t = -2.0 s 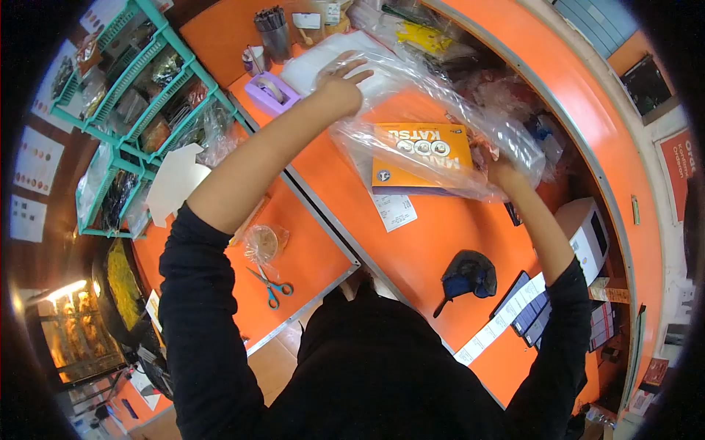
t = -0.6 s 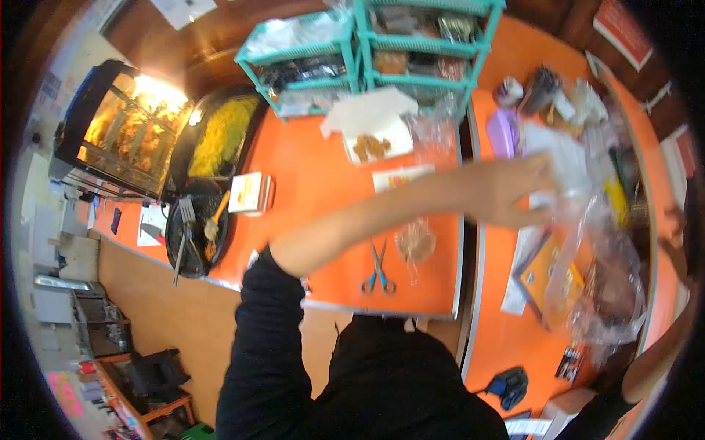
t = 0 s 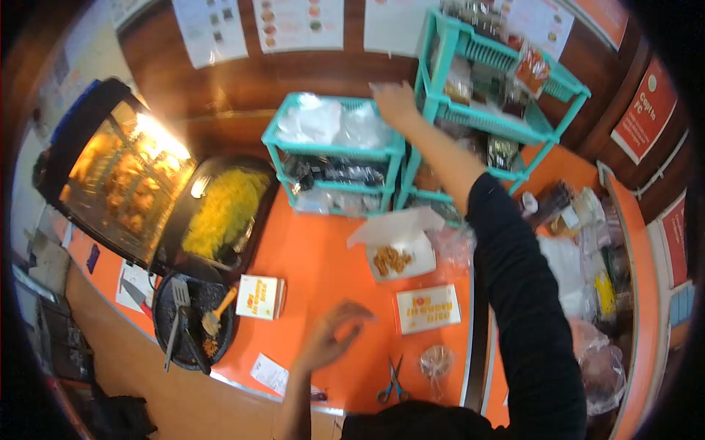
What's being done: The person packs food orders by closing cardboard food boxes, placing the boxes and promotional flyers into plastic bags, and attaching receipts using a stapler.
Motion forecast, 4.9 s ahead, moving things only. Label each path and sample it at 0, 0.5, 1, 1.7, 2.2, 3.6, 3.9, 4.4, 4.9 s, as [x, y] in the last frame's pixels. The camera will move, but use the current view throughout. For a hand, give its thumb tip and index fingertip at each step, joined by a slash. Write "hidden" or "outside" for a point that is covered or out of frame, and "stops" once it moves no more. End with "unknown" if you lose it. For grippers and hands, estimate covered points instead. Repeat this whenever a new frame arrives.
small clear plastic bag: [380, 92] [405, 262] [465, 268] [450, 251] [617, 354] [540, 349] stops
left hand: [360, 324]/[370, 313] [397, 272]/[395, 261] [471, 275]/[474, 267] [476, 249]/[465, 217] [628, 357]/[634, 349] [587, 383]/[585, 372] [575, 364]/[578, 341] [587, 384]/[584, 384] [592, 362]/[594, 365]
right hand: [381, 101]/[377, 92] [450, 265]/[446, 266] [491, 268]/[481, 262] [592, 188]/[592, 188] unknown

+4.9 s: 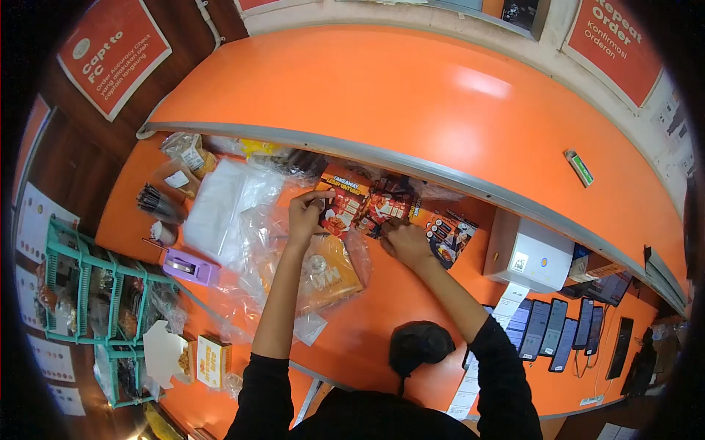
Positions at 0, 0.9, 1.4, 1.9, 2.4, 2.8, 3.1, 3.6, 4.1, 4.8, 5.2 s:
bunch of promotional flyers: [342, 200] [333, 223] [293, 218] [277, 218] [293, 220] [345, 226] [365, 246] [393, 256] [427, 259] [415, 269] [287, 306]
left hand: [317, 199]/[330, 191] [327, 200]/[333, 206] [272, 230]/[271, 216] [261, 238]/[263, 224] [279, 221]/[285, 216] [327, 242]/[317, 216] [343, 254]/[350, 237] [381, 246]/[385, 245] [400, 281]/[421, 262] [385, 289]/[380, 262] [289, 288]/[265, 270]
right hand: [385, 236]/[391, 223] [355, 206]/[357, 206] [324, 190]/[327, 183] [326, 194]/[328, 184] [307, 214]/[308, 210] [435, 251]/[446, 241] [442, 250]/[447, 247] [426, 260]/[431, 260] [442, 268]/[448, 253] [441, 274]/[449, 277] [250, 342]/[232, 319]

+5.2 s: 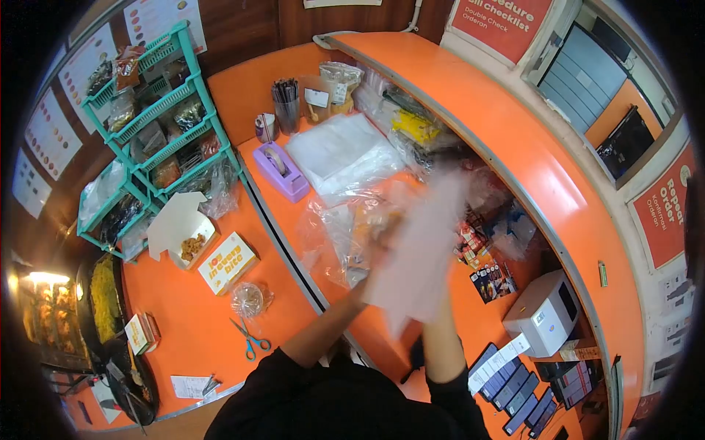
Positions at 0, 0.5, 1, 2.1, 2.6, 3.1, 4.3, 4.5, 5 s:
orange katsu food box: [363, 229] [363, 229] [363, 229] [363, 229] [363, 229] [409, 227] [409, 257] [350, 249] [330, 251]
large clear plastic bag: [358, 225] [393, 231] [394, 240] [418, 219] [384, 235] [374, 235] [371, 269] [366, 263] [352, 251]
bunch of promotional flyers: [419, 247] [414, 241] [383, 241] [382, 244] [382, 244] [392, 244] [333, 274] [323, 280] [321, 256]
left hand: [394, 241]/[387, 215] [342, 219]/[338, 199] [346, 245]/[395, 187] [443, 117]/[473, 144] [308, 256]/[314, 201] [385, 268]/[386, 230] [368, 219]/[373, 212] [344, 248]/[345, 240] [369, 252]/[359, 240]
right hand: [406, 251]/[400, 226] [441, 227]/[436, 216] [398, 223]/[396, 218] [391, 260]/[431, 206] [397, 227]/[402, 223] [380, 228]/[377, 204] [389, 284]/[386, 270] [416, 249]/[405, 247] [279, 117]/[272, 114]

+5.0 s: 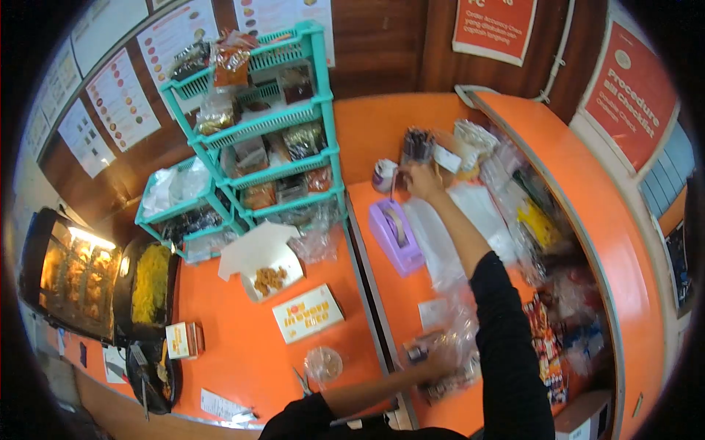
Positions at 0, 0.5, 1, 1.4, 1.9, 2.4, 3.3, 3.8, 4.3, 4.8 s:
orange katsu food box: [443, 361] [442, 364] [483, 344] [485, 348] [458, 365] [471, 373] [459, 365] [449, 370] stops
large clear plastic bag: [449, 346] [444, 347] [470, 332] [478, 335] [455, 342] [473, 342] [459, 337] [463, 341] [461, 346] [469, 343]
bunch of promotional flyers: [427, 357] [431, 372] [434, 369] [437, 367] [439, 364] [441, 373] [436, 365] stops
left hand: [465, 352]/[459, 336] [456, 349]/[450, 332] [459, 343]/[455, 324] [462, 343]/[459, 323] [461, 350]/[460, 334] [495, 355]/[494, 340] [479, 346]/[482, 323] [480, 351]/[479, 336] stops
right hand: [409, 175]/[401, 168] [396, 168]/[390, 160] [379, 176]/[380, 176] [396, 169]/[396, 166] [505, 243]/[504, 246] [472, 359]/[480, 355] [492, 348]/[495, 344] [495, 354]/[492, 350] [489, 355]/[489, 351] [493, 354]/[496, 341]

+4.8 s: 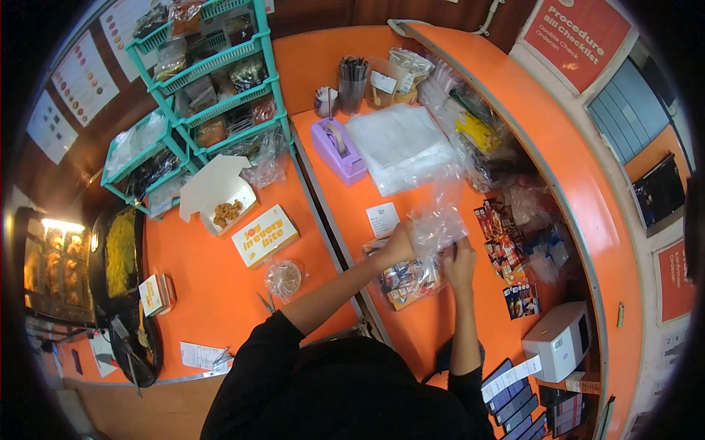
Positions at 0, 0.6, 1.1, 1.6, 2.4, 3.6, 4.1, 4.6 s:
orange katsu food box: [408, 273] [407, 274] [451, 218] stops
large clear plastic bag: [424, 247] [437, 244] [464, 204] stops
bunch of promotional flyers: [401, 277] [397, 281] [436, 205] stops
short paper receipt: [204, 356] [204, 356] [204, 356] [204, 356] [204, 356] [200, 357] [355, 261] [460, 224]
left hand: [434, 247]/[430, 228] [436, 253]/[437, 231] [407, 185]/[406, 171] [336, 161]/[354, 164] [348, 207]/[345, 208] [193, 386]/[195, 387] [291, 250]/[292, 245] [411, 212]/[404, 205]
right hand: [446, 248]/[447, 236] [435, 258]/[435, 246] [414, 203]/[419, 211] [374, 170]/[378, 181] [405, 230]/[410, 241] [189, 341]/[191, 335] [368, 278]/[368, 280] [484, 236]/[497, 244]

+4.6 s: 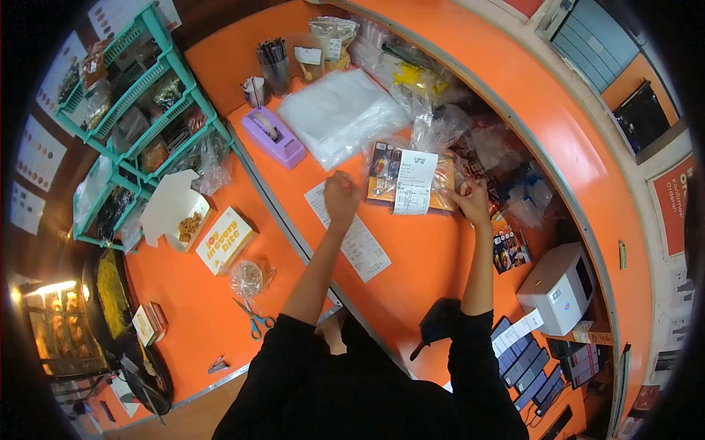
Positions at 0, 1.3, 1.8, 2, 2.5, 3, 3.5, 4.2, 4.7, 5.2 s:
orange katsu food box: [410, 179] [410, 179] [410, 179] [410, 179] [410, 179] [410, 179] [410, 179] [398, 235] [375, 271] [377, 266]
large clear plastic bag: [419, 159] [419, 159] [419, 159] [419, 159] [419, 159] [419, 159] [419, 159] [416, 211] [386, 244] [392, 238]
bunch of promotional flyers: [388, 170] [388, 170] [388, 170] [388, 170] [388, 170] [388, 170] [388, 170] [372, 223] [348, 257] [347, 256]
long paper receipt: [352, 236] [197, 367] [201, 345] [192, 329] stops
short paper receipt: [415, 181] [415, 181] [415, 181] [415, 181] [415, 181] [415, 181] [415, 181] [399, 247] [372, 282] [374, 279]
small metal stapler: [218, 364] [214, 348] [195, 325] stops
plastic-wrapped sauce cup: [249, 277] [249, 277] [249, 277] [249, 277] [242, 281] [246, 272] [262, 229] [301, 177] [378, 187] [389, 191]
left hand: [358, 181]/[349, 175] [193, 358]/[181, 352] [196, 330]/[176, 327] [214, 309]/[202, 297] [232, 292]/[229, 286] [229, 267]/[240, 269] [222, 228]/[252, 212] [288, 142]/[309, 131] [386, 180]/[394, 162] [391, 166]/[404, 171]
right hand: [445, 190]/[463, 195] [211, 354]/[206, 346] [199, 329]/[197, 322] [249, 324]/[240, 319] [228, 289]/[235, 283] [438, 110]/[465, 128] [415, 86]/[427, 82] [432, 164]/[423, 151] [392, 169]/[390, 159] [422, 181]/[409, 179]

